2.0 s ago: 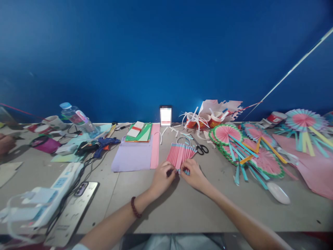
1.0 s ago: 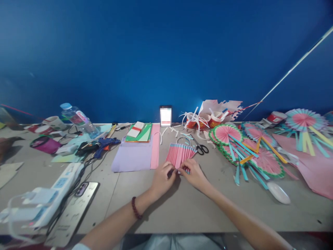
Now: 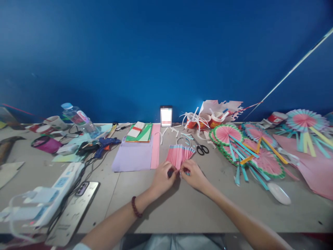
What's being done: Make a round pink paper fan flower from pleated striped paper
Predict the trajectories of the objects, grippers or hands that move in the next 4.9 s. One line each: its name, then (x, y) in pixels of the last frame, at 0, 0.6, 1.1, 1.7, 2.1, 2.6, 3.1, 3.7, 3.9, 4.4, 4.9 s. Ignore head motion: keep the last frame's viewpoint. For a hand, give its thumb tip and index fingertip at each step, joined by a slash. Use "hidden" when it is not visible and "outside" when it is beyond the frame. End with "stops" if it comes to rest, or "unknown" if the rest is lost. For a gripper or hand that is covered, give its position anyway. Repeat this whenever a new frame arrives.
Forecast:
left hand: (179, 170)/(175, 174) (179, 172)/(179, 173) (180, 172)/(180, 173) (180, 169)/(179, 173) (179, 170)/(179, 173) (177, 169)/(176, 173) (179, 168)/(177, 171) (180, 160)/(178, 161) stops
right hand: (182, 170)/(183, 174) (183, 171)/(183, 173) (181, 169)/(183, 173) (182, 169)/(183, 172) (183, 170)/(183, 172) (186, 168)/(186, 171) (184, 166)/(186, 169) (183, 159)/(182, 161) (184, 158)/(183, 160) (183, 159)/(184, 161) (183, 161)/(183, 162)

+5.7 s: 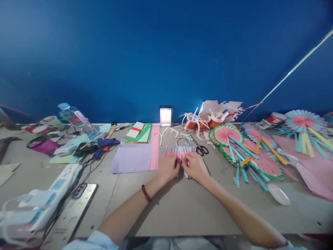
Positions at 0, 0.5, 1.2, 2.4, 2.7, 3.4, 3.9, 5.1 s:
pink pleated paper with blue edges: (172, 153) (172, 154) (172, 153) (168, 177) (166, 178) (165, 177) (166, 176) (163, 175)
pink pleated paper with blue edges: (187, 153) (188, 154) (190, 153) (192, 169) (191, 170) (196, 176) (196, 177) (198, 179)
left hand: (179, 162)/(179, 164) (178, 162)/(179, 164) (177, 162)/(178, 163) (180, 155)/(179, 157) (178, 156)/(178, 157) (175, 156)/(178, 153) (178, 156)/(179, 159) (176, 150)/(177, 151)
right hand: (185, 162)/(186, 164) (184, 161)/(184, 162) (190, 158)/(190, 161) (188, 170)/(190, 169) (187, 173)/(190, 169) (179, 159)/(179, 159) (180, 158)/(181, 159) (175, 157)/(171, 156)

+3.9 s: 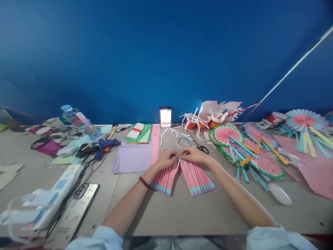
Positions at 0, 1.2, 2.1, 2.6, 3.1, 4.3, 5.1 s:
pink pleated paper with blue edges: (166, 176) (164, 175) (167, 170) (171, 169) (172, 163) (179, 162) (177, 156)
left hand: (178, 156)/(179, 159) (176, 150)/(177, 151) (174, 153)/(168, 158) (174, 171)/(172, 163) (168, 166)/(174, 163) (183, 172)/(184, 158) (178, 165)/(180, 157)
right hand: (180, 158)/(181, 159) (175, 157)/(171, 156) (179, 157)/(180, 157) (180, 164)/(179, 165) (177, 161)/(176, 160) (183, 149)/(181, 143) (182, 146)/(181, 140)

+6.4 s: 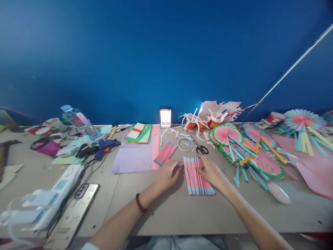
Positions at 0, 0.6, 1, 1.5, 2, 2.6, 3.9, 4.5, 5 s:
pink pleated paper with blue edges: (197, 176) (192, 179) (185, 167) (182, 165) (179, 165) (176, 163) (175, 167) (170, 162) (170, 164)
left hand: (179, 168)/(182, 165) (178, 166)/(180, 160) (177, 161)/(176, 155) (179, 164)/(180, 161) (177, 163)/(177, 157) (177, 161)/(175, 160) (168, 154)/(165, 158) (163, 151)/(159, 156) (164, 150)/(159, 156)
right hand: (197, 167)/(196, 156) (194, 170)/(188, 161) (189, 161)/(185, 151) (184, 159)/(183, 153) (181, 163)/(180, 156) (177, 166)/(176, 161) (177, 170)/(177, 169) (177, 169)/(177, 166) (183, 170)/(177, 168)

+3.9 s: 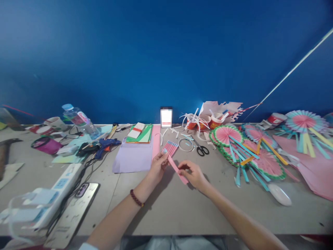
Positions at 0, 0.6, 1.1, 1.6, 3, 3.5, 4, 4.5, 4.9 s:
pink pleated paper with blue edges: (175, 167) (171, 162) (171, 164) (182, 185) (177, 183) (180, 178) (180, 178) (184, 171) (188, 173)
left hand: (169, 154)/(166, 158) (164, 151)/(160, 155) (165, 150)/(160, 156) (186, 169)/(182, 170) (185, 167)/(187, 172) (185, 164)/(186, 167) (186, 167)/(187, 167) (175, 150)/(170, 144) (174, 147)/(173, 149)
right hand: (178, 170)/(178, 169) (178, 169)/(178, 166) (184, 170)/(177, 168) (182, 164)/(182, 164) (186, 165)/(183, 164) (187, 163)/(185, 159) (189, 162)/(186, 160) (194, 156)/(190, 153) (193, 155)/(189, 153)

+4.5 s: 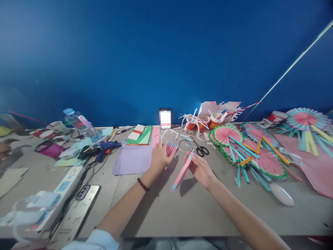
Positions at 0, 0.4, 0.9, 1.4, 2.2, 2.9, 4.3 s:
pink pleated paper with blue edges: (169, 151) (168, 153) (161, 153) (157, 143) (161, 141) stops
pink pleated paper with blue edges: (183, 172) (186, 174) (187, 165) (178, 148) (177, 147) (177, 143) (174, 148)
left hand: (174, 151)/(169, 145) (173, 148)/(172, 151) (172, 141)/(168, 143) (161, 127)/(168, 131) (167, 131)/(172, 132) (169, 134)/(173, 135) (168, 136)/(172, 136)
right hand: (192, 157)/(188, 154) (191, 156)/(187, 153) (185, 147)/(182, 145) (175, 131)/(178, 132) (174, 132)/(177, 134) (174, 133)/(178, 136) (172, 137)/(171, 136)

